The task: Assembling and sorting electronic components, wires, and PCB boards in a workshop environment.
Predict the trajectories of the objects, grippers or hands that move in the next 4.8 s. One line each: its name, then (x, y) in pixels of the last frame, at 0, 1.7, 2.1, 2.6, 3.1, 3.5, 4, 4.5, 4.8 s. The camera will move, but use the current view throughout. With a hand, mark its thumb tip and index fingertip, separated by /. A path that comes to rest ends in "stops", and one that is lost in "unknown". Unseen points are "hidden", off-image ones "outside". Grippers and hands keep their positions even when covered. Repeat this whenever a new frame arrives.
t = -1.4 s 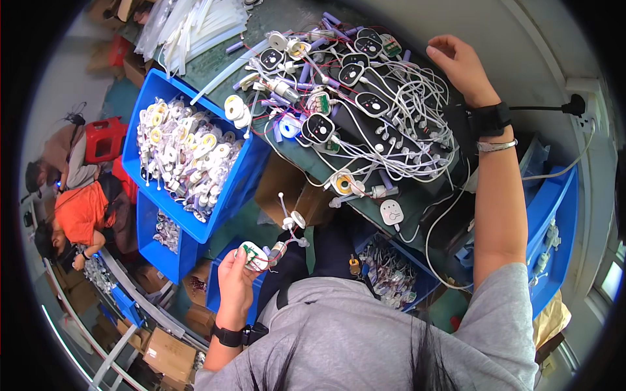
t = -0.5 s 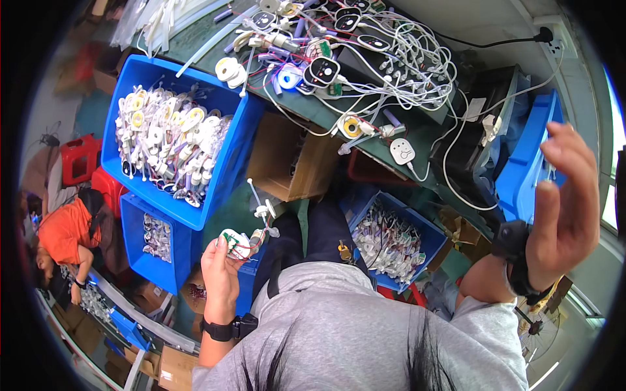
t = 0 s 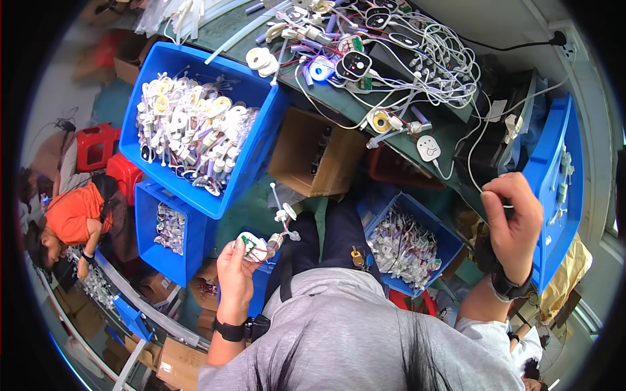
white circuit-board assembly with motor, battery and stem: (257, 247) (264, 247) (270, 246) (273, 246) (267, 248) (268, 246) (282, 247) (268, 249) (266, 248)
left hand: (238, 239)/(250, 240) (244, 240)/(253, 241) (249, 237)/(259, 239) (253, 238)/(262, 239) (247, 240)/(257, 239) (248, 235)/(257, 237) (263, 236)/(273, 237) (251, 242)/(260, 241) (247, 241)/(257, 240)
right hand: (485, 198)/(493, 193) (427, 113)/(434, 99) (420, 137)/(427, 123) (404, 147)/(411, 131) (391, 206)/(396, 192) (494, 212)/(490, 212) (518, 209)/(512, 213) (511, 196)/(505, 200) (502, 186)/(495, 189)

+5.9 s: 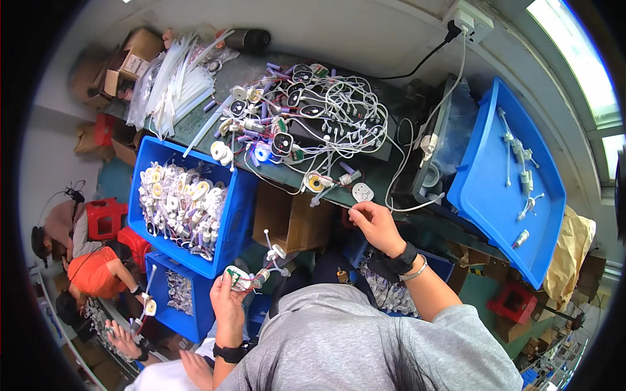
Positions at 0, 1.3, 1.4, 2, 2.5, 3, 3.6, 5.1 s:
white circuit-board assembly with motor, battery and stem: (244, 280) (255, 269) (254, 268) (259, 267) (271, 263) (284, 257) (312, 273) (518, 347)
left hand: (225, 273)/(234, 274) (235, 265)/(245, 266) (235, 265)/(245, 266) (243, 261)/(253, 262) (260, 258)/(267, 259) (279, 257)/(278, 255) (309, 278)/(308, 261) (271, 345)/(275, 337)
right hand: (353, 212)/(351, 213) (306, 203)/(307, 203) (298, 201)/(299, 202) (300, 219)/(301, 219) (285, 271)/(285, 263) (294, 268)/(295, 258) (323, 283)/(321, 272) unknown

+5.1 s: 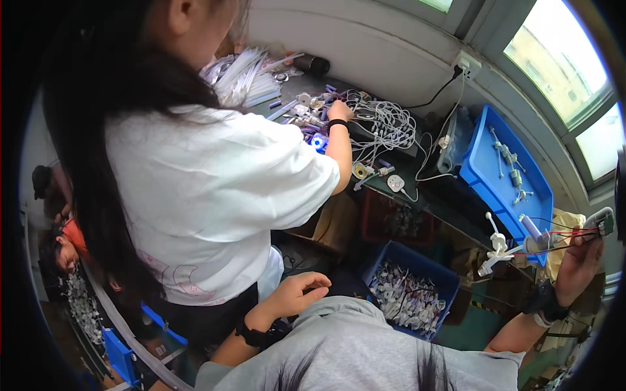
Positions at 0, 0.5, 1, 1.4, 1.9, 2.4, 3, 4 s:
white circuit-board assembly with motor, battery and stem: (543, 241) (468, 323) (333, 351) outside outside (249, 384) outside outside
left hand: (323, 288)/(327, 281) (279, 326)/(282, 320) (270, 350)/(273, 347) (256, 376)/(259, 373) (251, 389)/(254, 385) (257, 380)/(256, 375) outside outside
right hand: (596, 249)/(594, 229) (534, 315)/(531, 292) (358, 358)/(339, 350) outside outside (259, 383)/(255, 380) outside outside

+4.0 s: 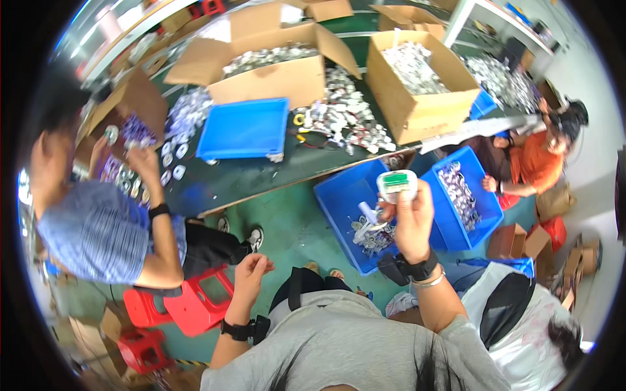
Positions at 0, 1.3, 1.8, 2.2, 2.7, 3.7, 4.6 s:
white circuit-board assembly with motor, battery and stem: (393, 189) (288, 161) (314, 152) (309, 159) (315, 161) (392, 116) (336, 127)
left hand: (263, 258)/(267, 259) (314, 210)/(320, 182) (323, 193)/(323, 189) (331, 202)/(335, 192) (336, 201)/(339, 190) (267, 181)/(258, 171) (260, 225)/(261, 227)
right hand: (398, 191)/(395, 184) (308, 152)/(304, 151) (332, 161)/(328, 153) (323, 182)/(322, 180) (330, 185)/(327, 179) (386, 117)/(375, 118) (339, 117)/(343, 119)

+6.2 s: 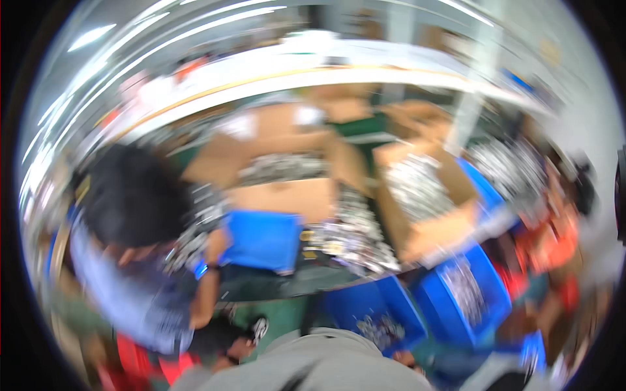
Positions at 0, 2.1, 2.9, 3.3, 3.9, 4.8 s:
left hand: (259, 348)/(255, 351) (136, 269)/(126, 263) (304, 294)/(302, 287) (291, 317)/(291, 309) stops
right hand: (382, 345)/(384, 348) (399, 333)/(400, 333) (549, 275)/(549, 278) (516, 313)/(521, 310) (513, 316)/(527, 297) (454, 311)/(464, 303)

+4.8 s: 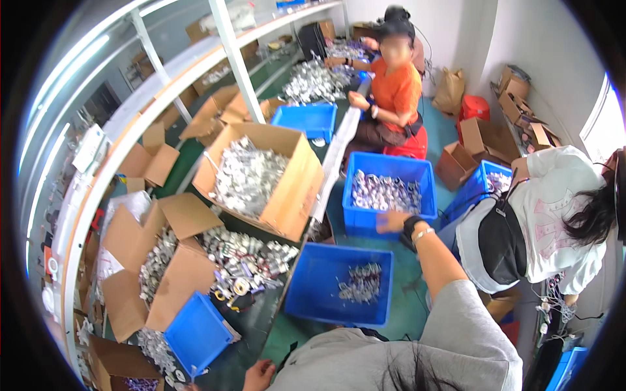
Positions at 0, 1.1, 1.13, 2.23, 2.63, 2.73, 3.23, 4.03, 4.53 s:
left hand: (274, 368)/(269, 362) (282, 364)/(275, 356) (283, 365)/(276, 357) (249, 384)/(240, 376) outside outside outside outside outside
right hand: (378, 228)/(381, 213) (381, 315)/(385, 312) (381, 311)/(385, 308) (377, 308)/(380, 304) (335, 313)/(335, 309) (321, 313)/(320, 307) (308, 332)/(305, 327) (297, 337)/(294, 331) (295, 344)/(294, 337)

